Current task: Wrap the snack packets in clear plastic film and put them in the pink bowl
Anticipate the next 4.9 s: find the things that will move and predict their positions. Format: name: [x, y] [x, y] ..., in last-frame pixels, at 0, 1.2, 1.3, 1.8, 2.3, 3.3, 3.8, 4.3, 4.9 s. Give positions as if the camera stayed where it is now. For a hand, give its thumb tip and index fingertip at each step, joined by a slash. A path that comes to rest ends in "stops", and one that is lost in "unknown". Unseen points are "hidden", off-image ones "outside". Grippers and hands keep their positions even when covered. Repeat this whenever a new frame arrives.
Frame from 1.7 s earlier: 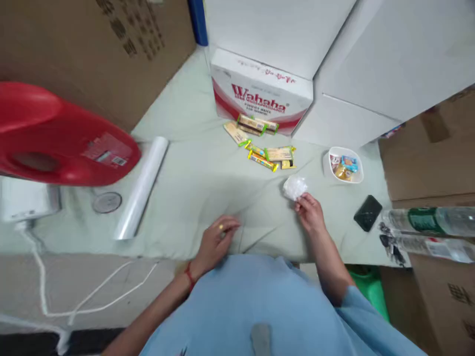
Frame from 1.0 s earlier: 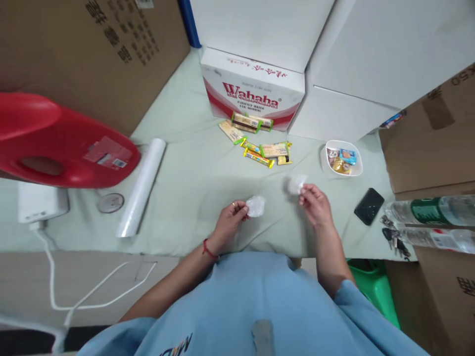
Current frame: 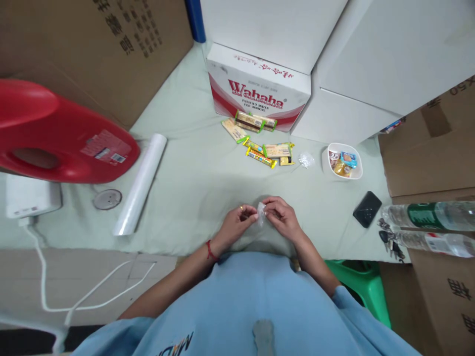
clear plastic film sheet: [260, 213] [263, 213] [261, 214] [256, 210] [265, 217] [275, 216] [292, 207] [282, 213] [292, 204]
left hand: [258, 214]/[256, 215] [249, 206]/[248, 211] [250, 205]/[249, 211] [259, 219]/[254, 215] [252, 208]/[248, 217] [259, 213]/[256, 205] [254, 211]/[251, 211] [263, 209]/[258, 212] [267, 211]/[263, 220]
right hand: [265, 212]/[263, 213] [293, 206]/[287, 207] [277, 216]/[273, 211] [264, 214]/[263, 215] [281, 204]/[283, 207] [289, 207]/[291, 209] [306, 201]/[306, 200] [299, 203]/[298, 206] [309, 200]/[310, 201]

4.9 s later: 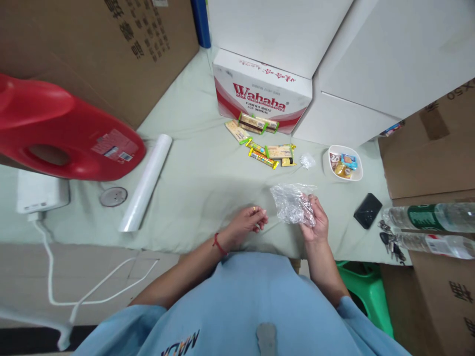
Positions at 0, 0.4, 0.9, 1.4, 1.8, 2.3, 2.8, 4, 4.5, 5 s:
clear plastic film sheet: [293, 204] [287, 206] [282, 204] [281, 205] [278, 206] [270, 205] [261, 207] [252, 206] [259, 201] [248, 199]
left hand: [269, 210]/[264, 219] [279, 217]/[270, 222] [280, 222]/[273, 221] [274, 218]/[272, 219] [250, 207]/[248, 209] [231, 214]/[233, 216] [235, 193]/[227, 196] [235, 192]/[240, 201] [228, 192]/[236, 198] [220, 193]/[229, 198]
right hand: [311, 200]/[311, 201] [302, 201]/[304, 204] [296, 200]/[297, 203] [295, 199]/[296, 202] [305, 196]/[308, 200] [302, 197]/[305, 201] [310, 197]/[308, 194] [257, 202]/[262, 205] [273, 209]/[274, 204] [257, 196]/[260, 196]

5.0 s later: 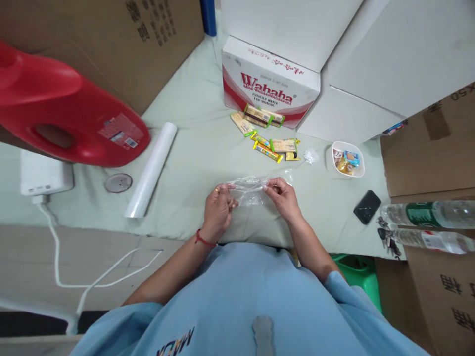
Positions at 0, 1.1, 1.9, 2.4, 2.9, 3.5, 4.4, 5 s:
clear plastic film sheet: [254, 190] [267, 197] [261, 191] [254, 188] [255, 184] [260, 193] stops
left hand: [227, 181]/[234, 188] [257, 183]/[256, 192] [244, 177]/[244, 189] [236, 175]/[237, 186] [230, 173]/[233, 183] [235, 173]/[237, 184] [230, 176]/[236, 186] [230, 174]/[236, 182]
right hand: [262, 187]/[264, 188] [278, 204]/[280, 206] [268, 206]/[271, 201] [259, 206]/[261, 209] [282, 207]/[281, 211] [288, 199]/[289, 186] [291, 194]/[293, 196] [284, 178]/[283, 179]

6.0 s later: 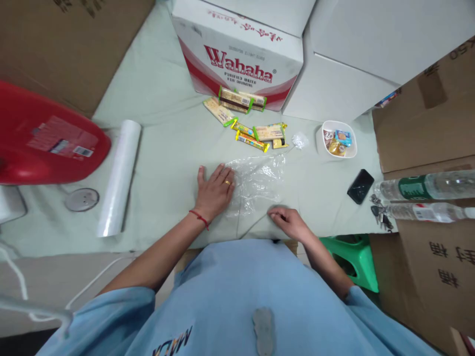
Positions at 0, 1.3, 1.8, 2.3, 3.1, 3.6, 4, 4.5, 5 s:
clear plastic film sheet: [256, 184] [252, 195] [256, 197] [256, 194] [255, 192] [258, 192] [256, 192] [260, 194] [267, 201]
left hand: [233, 184]/[238, 172] [235, 183]/[238, 169] [235, 184]/[237, 169] [239, 188]/[239, 170] [243, 192]/[239, 170] [237, 185]/[236, 167] [239, 186]/[238, 167] [237, 184]/[236, 166] [234, 195]/[246, 195]
right hand: [272, 218]/[269, 221] [276, 207]/[278, 204] [280, 214]/[286, 214] [280, 209]/[290, 201] [276, 205]/[278, 212] [289, 217]/[291, 224] [282, 200]/[292, 196] [291, 221]/[296, 223] [304, 211]/[306, 216]

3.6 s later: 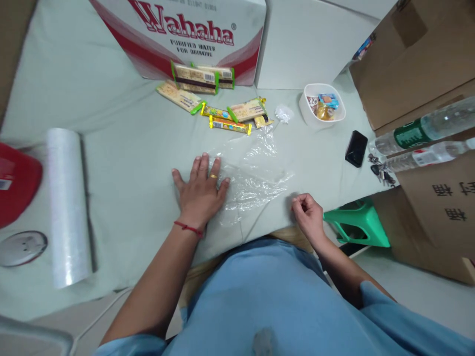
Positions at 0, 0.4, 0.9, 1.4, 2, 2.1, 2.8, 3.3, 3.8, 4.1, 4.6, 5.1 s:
clear plastic film sheet: [252, 180] [250, 180] [255, 181] [265, 187] [258, 182] [270, 181] [263, 188] [258, 189] [252, 192] [243, 191] [248, 192] [248, 192]
beige snack packet with green ends: [246, 110] [246, 110] [246, 110] [246, 110] [246, 110] [246, 110] [246, 110] [246, 110] [246, 110] [246, 110] [246, 110] [228, 86]
left hand: [226, 178]/[220, 158] [228, 179]/[222, 158] [226, 176]/[219, 157] [226, 190]/[239, 187] [208, 189]/[224, 162] [200, 183]/[214, 162] [241, 177]/[240, 161] [236, 182]/[229, 161] [229, 172]/[224, 151] [222, 172]/[218, 155] stops
right hand: [294, 198]/[297, 204] [282, 181]/[290, 175] [297, 201]/[302, 202] [307, 187]/[310, 192] [301, 191]/[292, 180] [308, 194]/[301, 185] [309, 193]/[305, 192] [292, 216]/[283, 204] [295, 198]/[286, 194] [259, 173]/[253, 156] [262, 123]/[253, 104] [227, 88]/[229, 94]

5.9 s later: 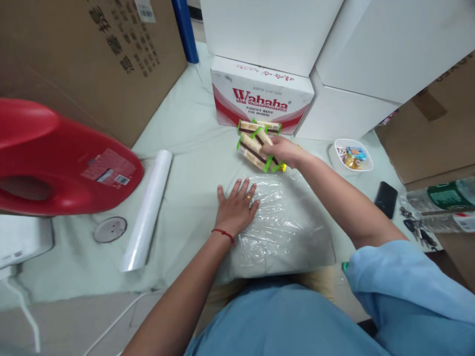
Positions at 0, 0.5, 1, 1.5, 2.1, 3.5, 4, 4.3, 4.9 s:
clear plastic film sheet: [273, 222] [273, 222] [273, 222] [273, 222] [273, 222] [274, 205] [277, 206] [274, 201] [272, 194]
beige snack packet with green ends: [265, 140] [295, 179] [286, 193] [278, 206] [281, 215] [279, 207] [282, 208] stops
beige snack packet with green ends: [254, 153] [280, 218] [280, 218] [277, 220] [280, 221] [277, 213] [281, 214] stops
left hand: [257, 200]/[256, 185] [257, 200]/[256, 185] [257, 200]/[254, 185] [257, 200]/[255, 185] [257, 199]/[254, 184] [240, 199]/[239, 180] [252, 217]/[251, 220] [243, 215]/[244, 215] [235, 202]/[235, 199]
right hand: [257, 152]/[257, 152] [294, 189]/[293, 186] unknown

